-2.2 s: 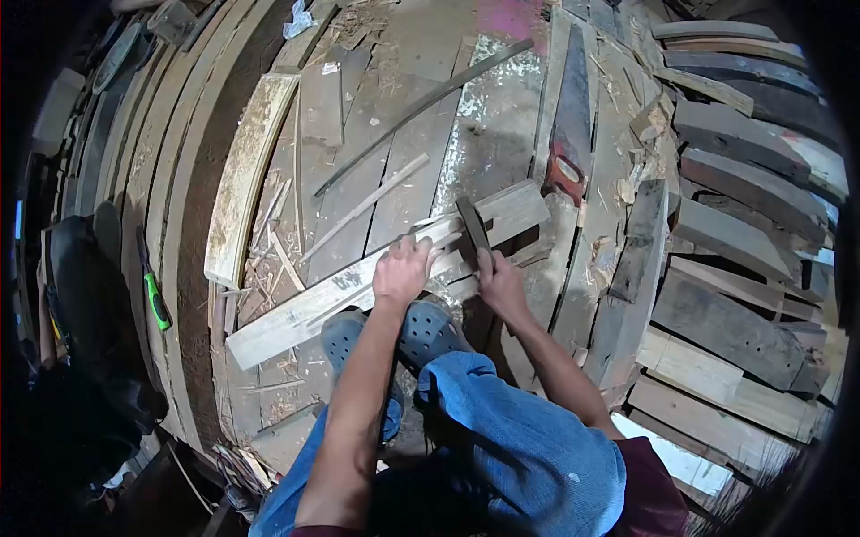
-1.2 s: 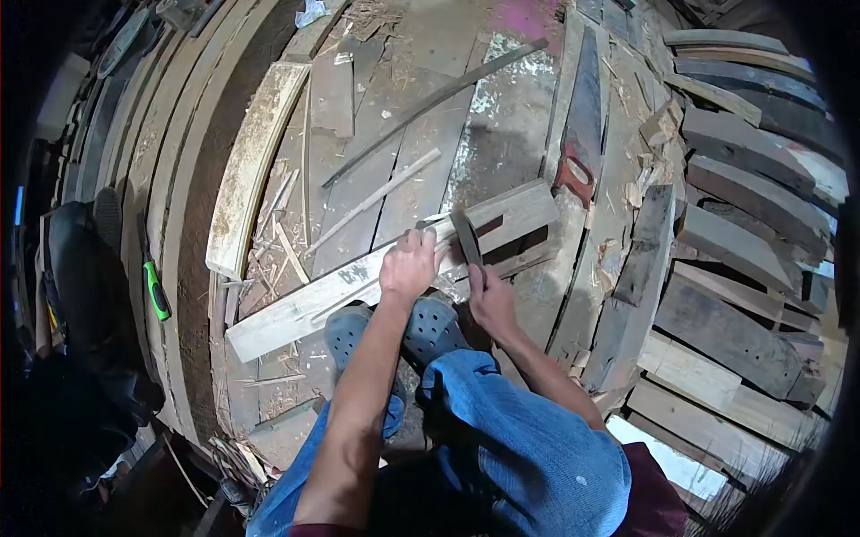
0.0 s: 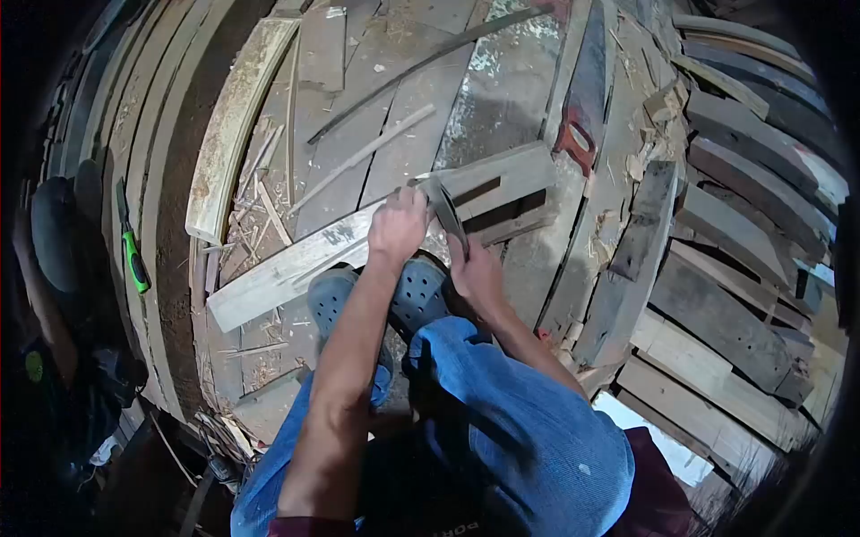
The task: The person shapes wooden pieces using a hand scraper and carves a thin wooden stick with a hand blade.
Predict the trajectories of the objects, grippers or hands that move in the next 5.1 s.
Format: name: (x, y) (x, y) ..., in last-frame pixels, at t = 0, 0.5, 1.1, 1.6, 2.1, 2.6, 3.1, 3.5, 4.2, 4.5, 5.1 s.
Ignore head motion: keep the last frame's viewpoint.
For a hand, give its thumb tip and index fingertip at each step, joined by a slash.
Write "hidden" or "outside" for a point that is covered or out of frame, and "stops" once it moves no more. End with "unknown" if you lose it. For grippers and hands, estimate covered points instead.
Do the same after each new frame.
dark flat rasp: (447, 217) (437, 198) (457, 181) (519, 219) (572, 211) (567, 222) (568, 219) (562, 227) (548, 221) (549, 225) (564, 216)
thin shaped wooden stick: (427, 224) (427, 224) (428, 221) (430, 222) (475, 213) (507, 209) (481, 206) (461, 200) (430, 248) (438, 252) (454, 252)
left hand: (429, 210)/(413, 204) (427, 210)/(413, 204) (435, 209)/(418, 200) (432, 207)/(418, 204) (480, 219)/(466, 215) (513, 227)/(493, 237) (488, 216)/(476, 211) (448, 217)/(438, 193) (471, 222)/(453, 223) (480, 232)/(457, 235) (490, 249)/(468, 235)
right hand: (449, 237)/(461, 245) (440, 217)/(455, 228) (459, 213)/(466, 220) (515, 237)/(508, 248) (562, 230)/(542, 240) (561, 241)/(542, 253) (564, 238)/(540, 246) (565, 240)/(541, 248) (541, 238)/(530, 253) (528, 245)/(543, 242) (534, 232)/(532, 254)

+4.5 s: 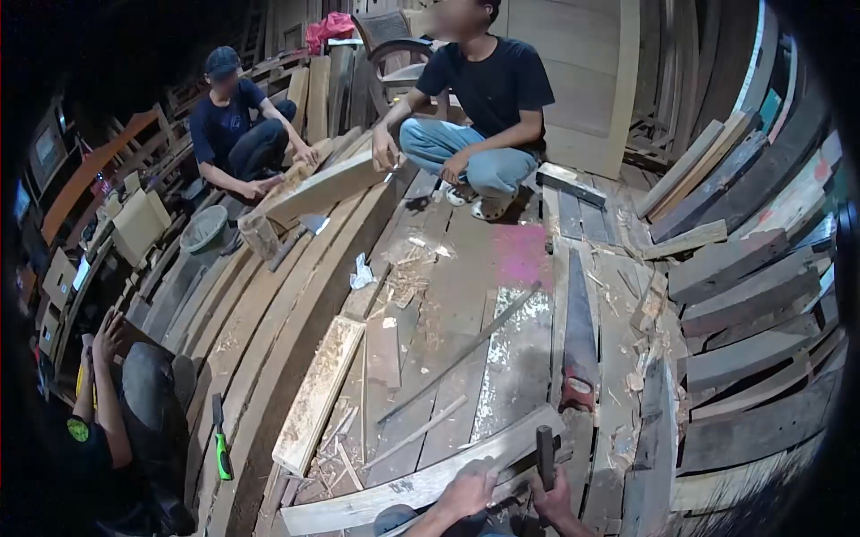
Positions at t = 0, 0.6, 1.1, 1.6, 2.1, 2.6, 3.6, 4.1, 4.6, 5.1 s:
dark flat rasp: (546, 460) (559, 451) (580, 443) (524, 464) (502, 461) stops
thin shaped wooden stick: (470, 491) (481, 490) (468, 462) (468, 473) (473, 472) stops
left hand: (497, 476)/(484, 480) (504, 485)/(491, 479) (485, 468)/(467, 454) (466, 474)/(461, 467) (472, 472)/(471, 461) (479, 468)/(478, 460) stops
right hand: (531, 477)/(545, 472) (537, 468)/(540, 482) (554, 447)/(562, 451) (516, 481)/(526, 478) (505, 477)/(511, 463) (502, 480)/(505, 454) (506, 487)/(510, 460) (503, 485)/(507, 459) stops

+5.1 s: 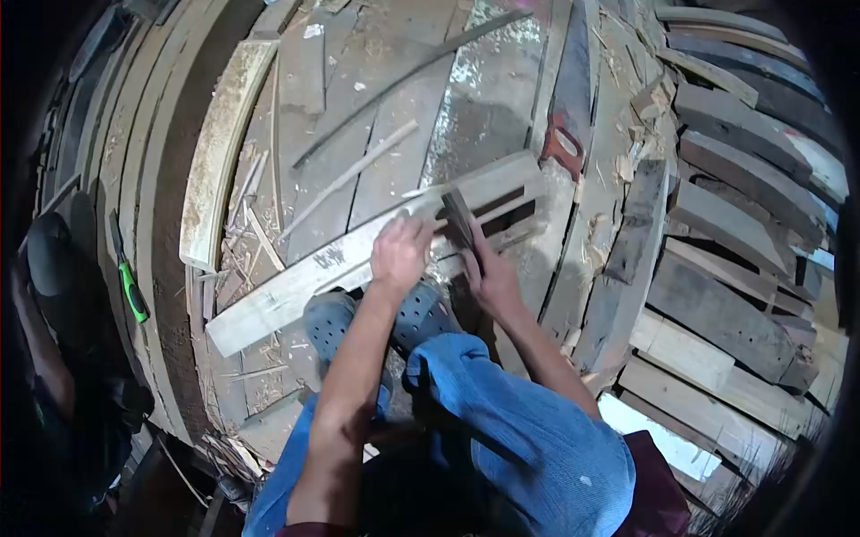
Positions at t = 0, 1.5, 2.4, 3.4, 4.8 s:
dark flat rasp: (464, 226) (462, 214) (462, 232) (495, 265) (452, 210)
thin shaped wooden stick: (433, 240) (433, 236) (428, 243) (434, 160) hidden
left hand: (427, 237)/(433, 224) (430, 236)/(433, 221) (431, 231)/(430, 219) (424, 195)/(418, 168) unknown
right hand: (466, 254)/(475, 216) (465, 247)/(471, 206) (463, 261)/(468, 220) (499, 292)/(522, 255) (473, 233)/(472, 209)

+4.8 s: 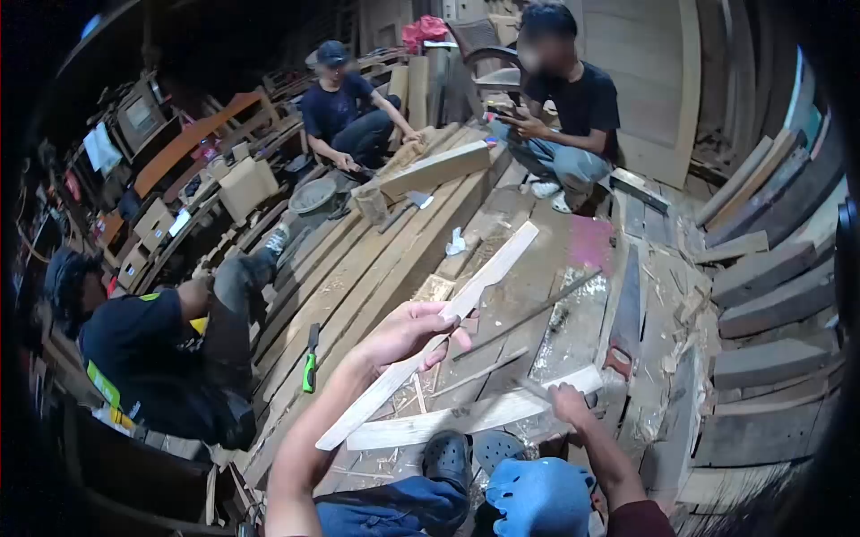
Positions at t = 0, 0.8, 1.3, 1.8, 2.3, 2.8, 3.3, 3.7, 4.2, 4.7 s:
thin shaped wooden stick: (445, 320) (377, 364) (376, 359) (366, 337) (423, 297) (422, 305) (417, 321) (406, 322) (425, 322) (433, 348)
left hand: (453, 319)/(465, 325) (435, 358)/(424, 346) (255, 237)/(276, 239) (269, 244)/(296, 241) (318, 256)/(335, 255) (327, 271)/(340, 271) (332, 298)/(343, 296) (325, 319)/(338, 320) (341, 303)/(355, 312) (381, 318)/(385, 331)
right hand: (550, 406)/(551, 392) (552, 424)/(516, 368) (546, 473)/(494, 447) (437, 454)/(437, 470) outside/(474, 528) outside outside outside (483, 370)/(501, 324) (526, 374)/(525, 364)

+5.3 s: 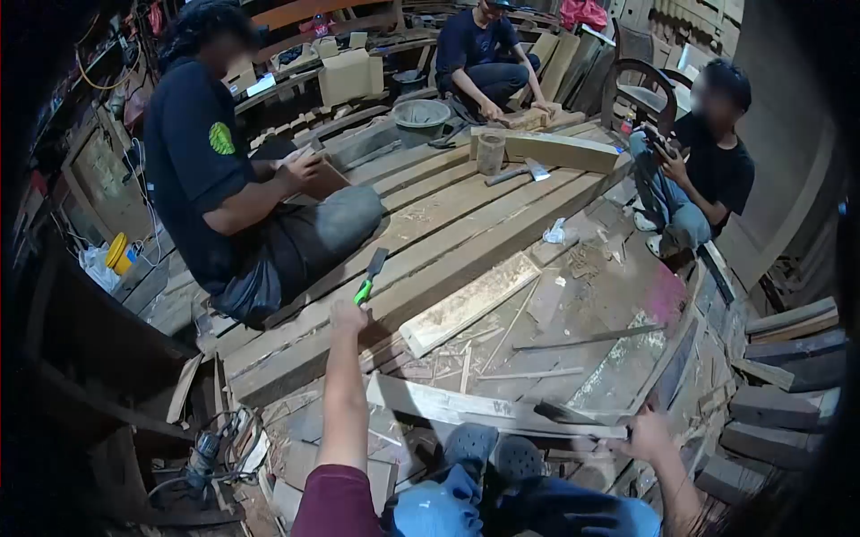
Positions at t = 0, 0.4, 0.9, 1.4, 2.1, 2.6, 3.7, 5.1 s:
thin shaped wooden stick: (551, 430) (490, 418) (495, 408) (470, 405) (487, 395) (502, 376) (526, 368) (509, 417)
green-handled knife: (368, 282) (378, 302) (488, 372) (511, 386) (552, 392) (571, 399) (574, 394) (531, 423)
left hand: (365, 310)/(350, 307) (376, 329)/(360, 331) (467, 398)/(457, 402) (490, 408)/(482, 408) (476, 405)/(473, 394) (494, 385)/(490, 385) (524, 367)/(522, 381) (508, 404)/(512, 422)
right hand: (607, 445)/(622, 428) (534, 439)/(543, 426) (517, 411)/(517, 401) (514, 375)/(507, 379) (542, 400)/(546, 396) (563, 411)/(574, 403) (572, 404)/(576, 395) (535, 434)/(538, 421)

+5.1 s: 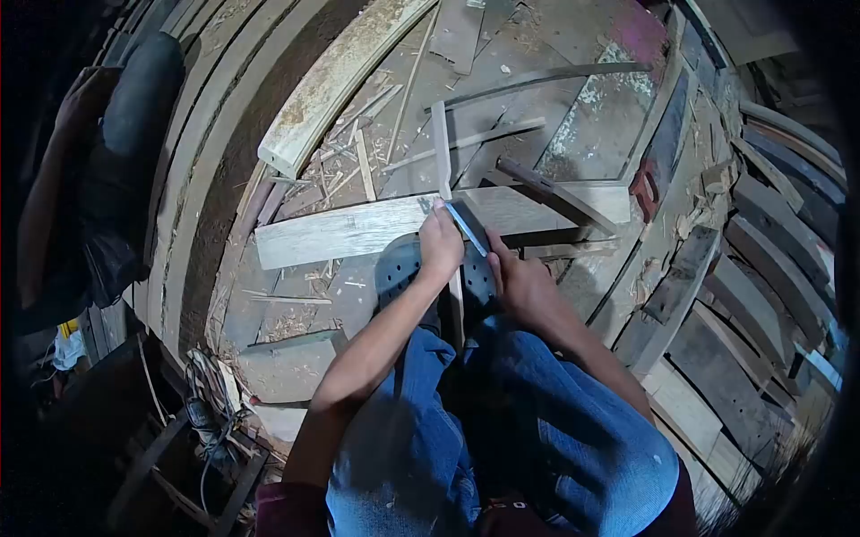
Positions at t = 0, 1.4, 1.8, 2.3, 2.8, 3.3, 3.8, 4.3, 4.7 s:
thin shaped wooden stick: (447, 222) (449, 221) (449, 224) (450, 226) (453, 229) (452, 205) (454, 216) (450, 224) (448, 223)
green-handled knife: (477, 242) (478, 244) (475, 243) (473, 243) (468, 234) (513, 227) (490, 241) (475, 238) (462, 231)
left hand: (438, 202)/(456, 225) (437, 201)/(459, 224) (434, 201)/(460, 227) (435, 199)/(463, 228) (441, 207)/(462, 226) (465, 197)/(464, 203) (462, 215)/(448, 205) (450, 227)/(446, 231) (446, 225)/(439, 225)
right hand: (491, 258)/(491, 228) (487, 261)/(488, 233) (486, 258)/(487, 230) (484, 259)/(487, 230) (478, 254)/(482, 223) (507, 248)/(524, 224) (493, 259)/(501, 237) (487, 259)/(483, 226) (483, 255)/(473, 215)

